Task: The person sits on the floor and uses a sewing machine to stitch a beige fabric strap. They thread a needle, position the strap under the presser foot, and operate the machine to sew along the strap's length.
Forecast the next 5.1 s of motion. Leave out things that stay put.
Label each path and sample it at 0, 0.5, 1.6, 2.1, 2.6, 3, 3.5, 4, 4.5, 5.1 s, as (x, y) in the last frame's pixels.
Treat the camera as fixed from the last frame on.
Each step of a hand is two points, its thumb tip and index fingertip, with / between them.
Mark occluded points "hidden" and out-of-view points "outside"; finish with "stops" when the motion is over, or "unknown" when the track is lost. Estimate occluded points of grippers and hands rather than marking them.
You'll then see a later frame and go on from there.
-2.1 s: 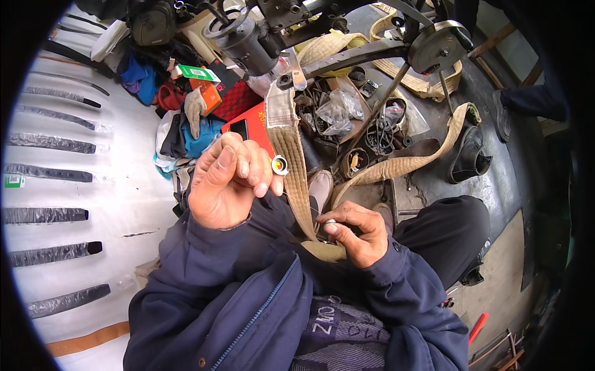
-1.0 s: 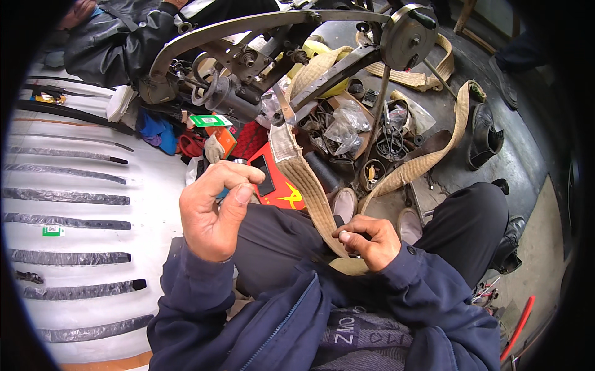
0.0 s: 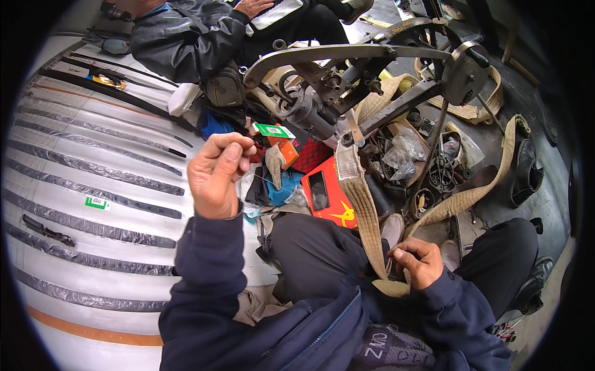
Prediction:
small metal bobbin shuttle with thread: (313, 224) (310, 245) (378, 227) (381, 237) (385, 236) (392, 239) (393, 246) (399, 245) (397, 249) (400, 244)
left hand: (233, 145)/(244, 139) (278, 194)/(262, 192) (333, 155)/(357, 171) (358, 221)/(356, 222) (378, 244)/(381, 226) (380, 244)/(387, 231) (373, 250)/(395, 246) (386, 247)/(396, 238) (386, 250)/(391, 239) (389, 246)/(392, 241)
right hand: (398, 254)/(393, 257) (396, 264)/(387, 268) (384, 282)/(378, 285) (405, 253)/(395, 250) (408, 248)/(399, 243) (412, 246)/(399, 241) (411, 249)/(399, 247) (416, 246)/(406, 241) stops

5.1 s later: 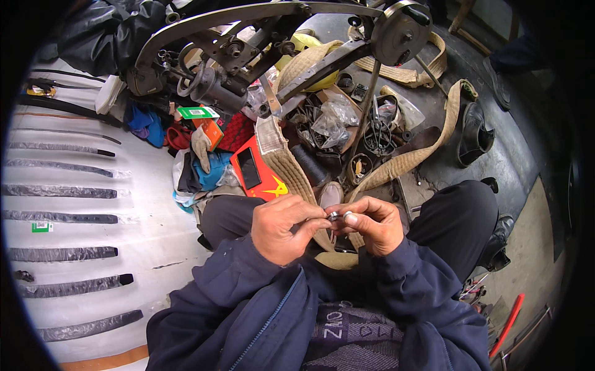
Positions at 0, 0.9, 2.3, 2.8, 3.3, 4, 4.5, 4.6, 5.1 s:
small metal bobbin shuttle with thread: (334, 217) (345, 213) (340, 220) (342, 221) (333, 223) (336, 220) (339, 218) (340, 218) (360, 205)
left hand: (322, 221)/(323, 215) (327, 228)/(329, 223) (322, 235)/(326, 233) (322, 234)/(324, 234) (315, 223)/(325, 224) (315, 227)/(325, 226) (318, 234)/(326, 232) (317, 235)/(326, 232) (209, 197)/(215, 189)
right hand: (350, 215)/(343, 214) (347, 219)/(352, 215) (344, 224)/(349, 219) (345, 223)/(346, 212) (334, 233)/(329, 215) (339, 224)/(330, 212) (336, 227)/(330, 210) (337, 228)/(331, 209) (355, 216)/(352, 190)

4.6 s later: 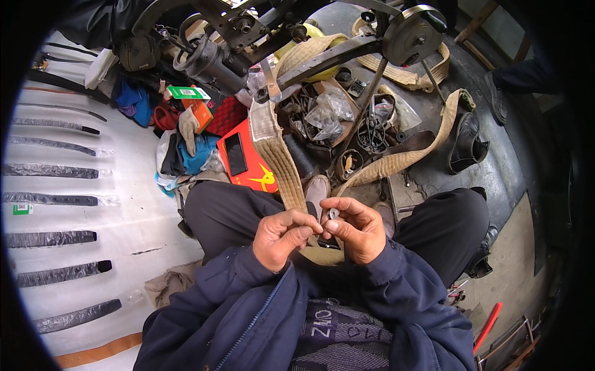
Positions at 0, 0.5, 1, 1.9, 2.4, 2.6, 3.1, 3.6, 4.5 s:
small metal bobbin shuttle with thread: (333, 214) (356, 204) (335, 182) (304, 151) (300, 140) (301, 140) (310, 148) (306, 144) (313, 148)
black-handled metal scissors: (373, 131) (373, 131) (373, 131) (375, 136) (383, 145) (383, 169) (350, 202) (379, 193) (376, 131)
left hand: (308, 230)/(318, 228) (195, 182)/(201, 175) (329, 210)/(322, 190) (300, 153)/(300, 150) (296, 143)/(301, 138) (297, 143)/(303, 135) (305, 152)/(311, 143) (303, 149)/(308, 139) (304, 149)/(314, 144)
right hand: (330, 225)/(324, 204) (351, 214)/(348, 187) (352, 224)/(339, 189) (372, 150)/(385, 137) (365, 160)/(373, 149) (370, 198)/(375, 182) (356, 213)/(347, 237) (365, 193)/(367, 197) (352, 145)/(334, 166)

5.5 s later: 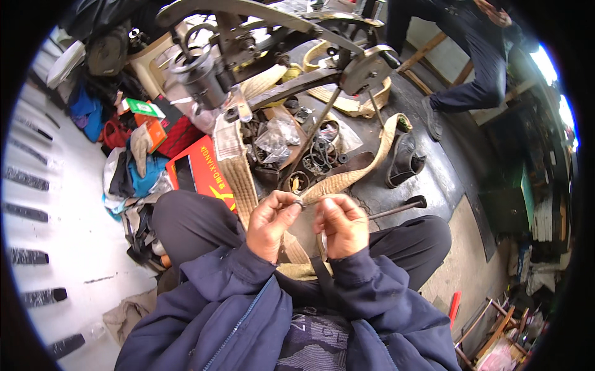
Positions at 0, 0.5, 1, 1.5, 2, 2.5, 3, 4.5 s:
small metal bobbin shuttle with thread: (299, 201) (299, 205) (298, 205) (307, 211) stops
left hand: (295, 209)/(297, 203) (293, 209)/(295, 201) (289, 207)/(293, 207) (296, 211)/(302, 216) stops
right hand: (327, 202)/(324, 200) (323, 210)/(316, 201) (330, 207)/(320, 199) (325, 210)/(324, 201) (320, 213)/(320, 210) (320, 211)/(319, 209) (319, 212)/(318, 210) (316, 218)/(313, 218)

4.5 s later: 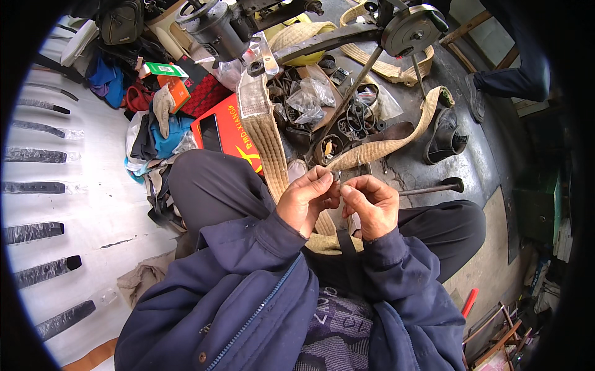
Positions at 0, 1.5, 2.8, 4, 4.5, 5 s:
right hand: (347, 189)/(344, 189) (345, 190)/(341, 194) (347, 188)/(343, 194) (344, 186)/(346, 185) (347, 189)/(348, 183) (375, 142)/(366, 137)

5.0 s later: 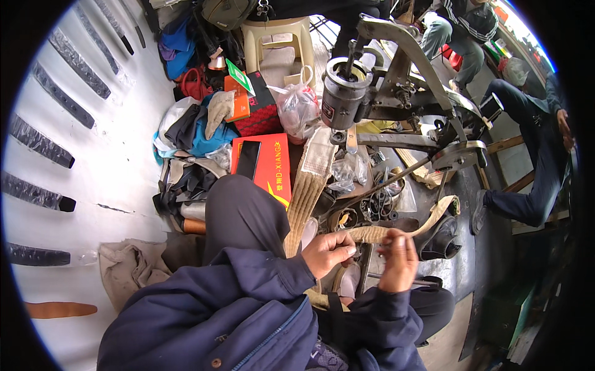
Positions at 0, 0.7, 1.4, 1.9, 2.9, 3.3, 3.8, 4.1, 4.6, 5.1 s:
small metal bobbin shuttle with thread: (356, 251) (347, 237) (338, 224) (328, 225) hidden hidden (351, 276) (366, 289) (359, 296) (347, 257)
white tube with amber nozzle cap: hidden hidden hidden hidden hidden hidden hidden outside (401, 254) (350, 227)
left hand: (352, 249)/(352, 254) (341, 232)/(355, 207) (339, 230)/(345, 222) (329, 225)/(334, 222) (339, 255)/(344, 252) (346, 277)/(351, 274) (345, 275)/(349, 272) (357, 288)/(366, 287) (353, 300)/(361, 296) (339, 260)/(346, 254)
right hand: (399, 236)/(394, 230) (348, 229)/(346, 225) outside (255, 368)/(246, 369) (317, 349)/(315, 351) (337, 353)/(336, 355) outside outside (397, 273)/(418, 247) (354, 262)/(361, 239)

